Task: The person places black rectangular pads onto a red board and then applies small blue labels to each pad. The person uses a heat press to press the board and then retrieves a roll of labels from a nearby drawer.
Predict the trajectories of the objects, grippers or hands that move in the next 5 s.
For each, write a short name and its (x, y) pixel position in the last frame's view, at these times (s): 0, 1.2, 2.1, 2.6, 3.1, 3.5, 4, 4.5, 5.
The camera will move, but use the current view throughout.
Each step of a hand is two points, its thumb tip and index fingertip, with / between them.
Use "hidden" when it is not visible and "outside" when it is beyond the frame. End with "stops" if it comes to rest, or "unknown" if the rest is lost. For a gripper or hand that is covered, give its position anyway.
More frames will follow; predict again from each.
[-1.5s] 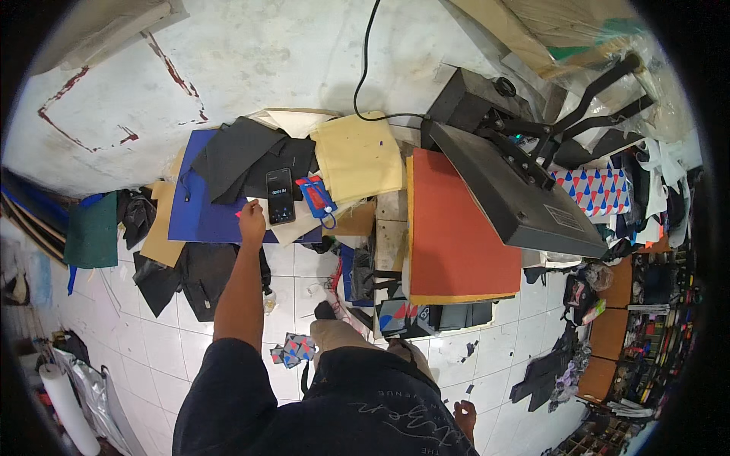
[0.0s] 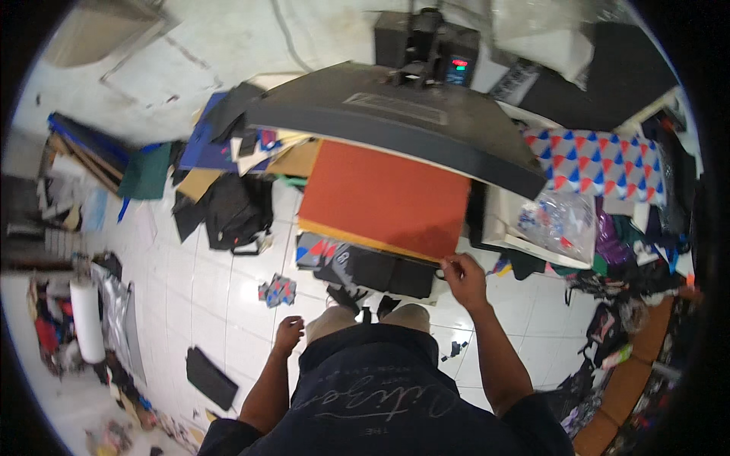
black rectangular pad: hidden hidden (351, 263) (362, 198) (373, 211) stops
black rectangular pad: hidden hidden (337, 263) (299, 239) (298, 229) (335, 201) stops
left hand: (302, 321)/(301, 320) (286, 301)/(288, 297) (325, 266)/(321, 266) (279, 249)/(280, 244) (286, 234)/(284, 226) (315, 195)/(309, 187) (311, 206)/(311, 209) (306, 211)/(309, 213) (307, 216)/(302, 210)
right hand: (444, 265)/(448, 261) (381, 277)/(382, 261) (357, 265)/(362, 266) (382, 217)/(382, 202) (386, 220)/(391, 204) (403, 218)/(421, 204) (455, 235)/(465, 242) (456, 237)/(460, 245) (451, 242)/(466, 242)

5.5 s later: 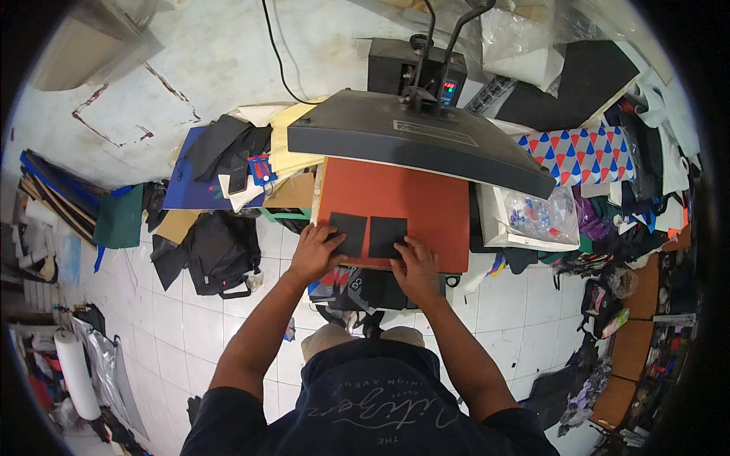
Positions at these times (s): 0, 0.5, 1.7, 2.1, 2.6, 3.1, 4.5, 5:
left hand: (344, 258)/(343, 236) (346, 247)/(346, 242) (358, 264)/(350, 240) (348, 235)/(326, 221) (349, 235)/(328, 223) (344, 230)/(326, 215) (332, 227)/(326, 214) (336, 226)/(328, 215)
right hand: (396, 263)/(400, 246) (395, 265)/(396, 251) (378, 267)/(395, 241) (392, 240)/(416, 225) (393, 241)/(408, 230) (407, 238)/(418, 227) stops

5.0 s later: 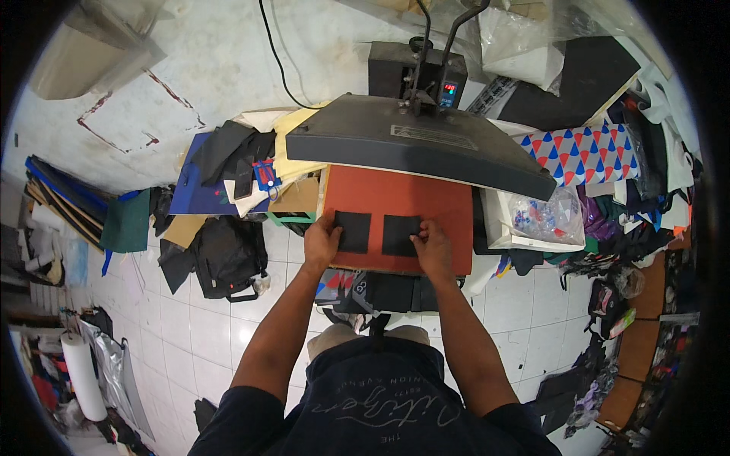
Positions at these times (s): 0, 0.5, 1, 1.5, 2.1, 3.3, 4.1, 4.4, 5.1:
black rectangular pad: hidden hidden (423, 292) (430, 294) (453, 232) stops
black rectangular pad: hidden hidden hidden hidden hidden (431, 295) (421, 313) (386, 279) (368, 282)
black rectangular pad: hidden hidden hidden hidden hidden hidden hidden (378, 285) (351, 292)
black rectangular pad: hidden hidden hidden hidden hidden hidden hidden (369, 290) (338, 297)
left hand: (340, 229)/(332, 218) (311, 244)/(305, 237) (283, 358)/(277, 357) (287, 342)/(285, 340) (281, 373)/(279, 373) (310, 357)/(305, 357) (401, 328)/(397, 314) (371, 292)/(375, 280) (346, 293)/(346, 285)
right hand: (416, 237)/(424, 226) (448, 261)/(455, 259) (418, 302)/(438, 286) (430, 309)/(438, 298) (455, 235)/(461, 233) (434, 301)/(451, 293) (427, 323)/(436, 316) (387, 331)/(393, 305) (381, 272)/(386, 273)

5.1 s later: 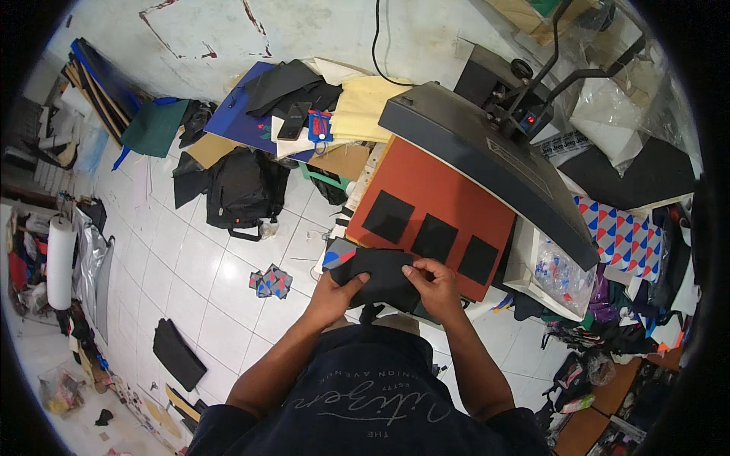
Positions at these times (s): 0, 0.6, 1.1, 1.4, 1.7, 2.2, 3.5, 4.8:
black rectangular pad: (390, 274) (410, 169) stops
black rectangular pad: (371, 277) (312, 274) (309, 276) (312, 277) (325, 274) (374, 264) (452, 193) (451, 194)
black rectangular pad: (356, 277) (302, 281) (299, 282) (302, 282) (312, 279) (345, 263) (316, 292) (487, 219)
left hand: (366, 277)/(368, 268) (307, 281)/(308, 274) (301, 282)/(304, 277) (303, 282)/(305, 278) (313, 279)/(316, 273) (354, 265)/(352, 254) (315, 290)/(315, 282) (294, 314)/(291, 311)
right hand: (407, 269)/(410, 271) (418, 174)/(431, 169) (413, 176)/(427, 170) (412, 174)/(427, 162) (408, 178)/(424, 171) (384, 260)/(392, 262) (462, 179)/(474, 172) (495, 216)/(504, 207)

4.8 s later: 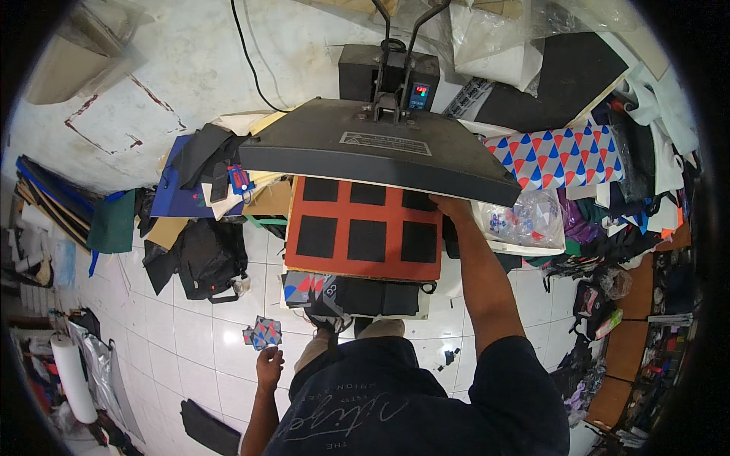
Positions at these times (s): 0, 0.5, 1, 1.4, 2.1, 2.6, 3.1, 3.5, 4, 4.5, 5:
small blue label: hidden hidden hidden hidden hidden hidden (324, 287) (300, 281) (292, 285) (320, 258) (332, 247)
bunch of small labels: hidden hidden hidden hidden hidden (504, 231) (323, 291) (302, 285) (294, 287) (292, 284) (309, 273)
left hand: (280, 352)/(278, 350) (273, 360)/(271, 358) (262, 362)/(260, 361) (257, 363)/(255, 361) (263, 352)/(260, 349) (297, 328)/(294, 320) (316, 283)/(331, 277) (301, 280)/(311, 274) (292, 283)/(300, 278) (297, 282)/(303, 276) (313, 274)/(317, 259)
right hand: (429, 193)/(435, 181) (449, 198)/(456, 191) (503, 223)/(507, 217) (503, 223)/(503, 220) (506, 220)/(506, 221) (498, 231)/(501, 225) (333, 292)/(333, 285) (312, 286)/(313, 275) (301, 286)/(306, 278) (330, 260)/(336, 259) (340, 246)/(347, 246)

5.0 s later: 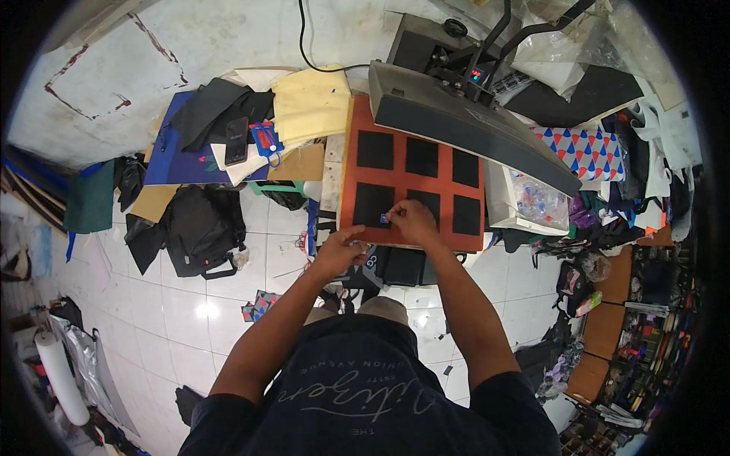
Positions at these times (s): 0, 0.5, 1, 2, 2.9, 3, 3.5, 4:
small blue label: hidden hidden hidden hidden (389, 270) (397, 266) (424, 249) (433, 240)
bunch of small labels: (358, 245) (363, 245) (363, 244) (358, 260) (383, 273) (387, 272) (407, 268) (417, 265)
left hand: (367, 246)/(364, 230) (372, 248)/(370, 229) (372, 250)/(369, 230) (362, 257)/(365, 252) (382, 268)/(382, 266) (386, 268)/(385, 264) (404, 265)/(404, 260) (414, 261)/(414, 256)
right hand: (391, 216)/(395, 217) (391, 217)/(396, 216) (391, 217)/(397, 215) (405, 230)/(410, 229) (395, 272)/(395, 268) (403, 266)/(402, 264) (432, 247)/(428, 246) (438, 250)/(437, 246)

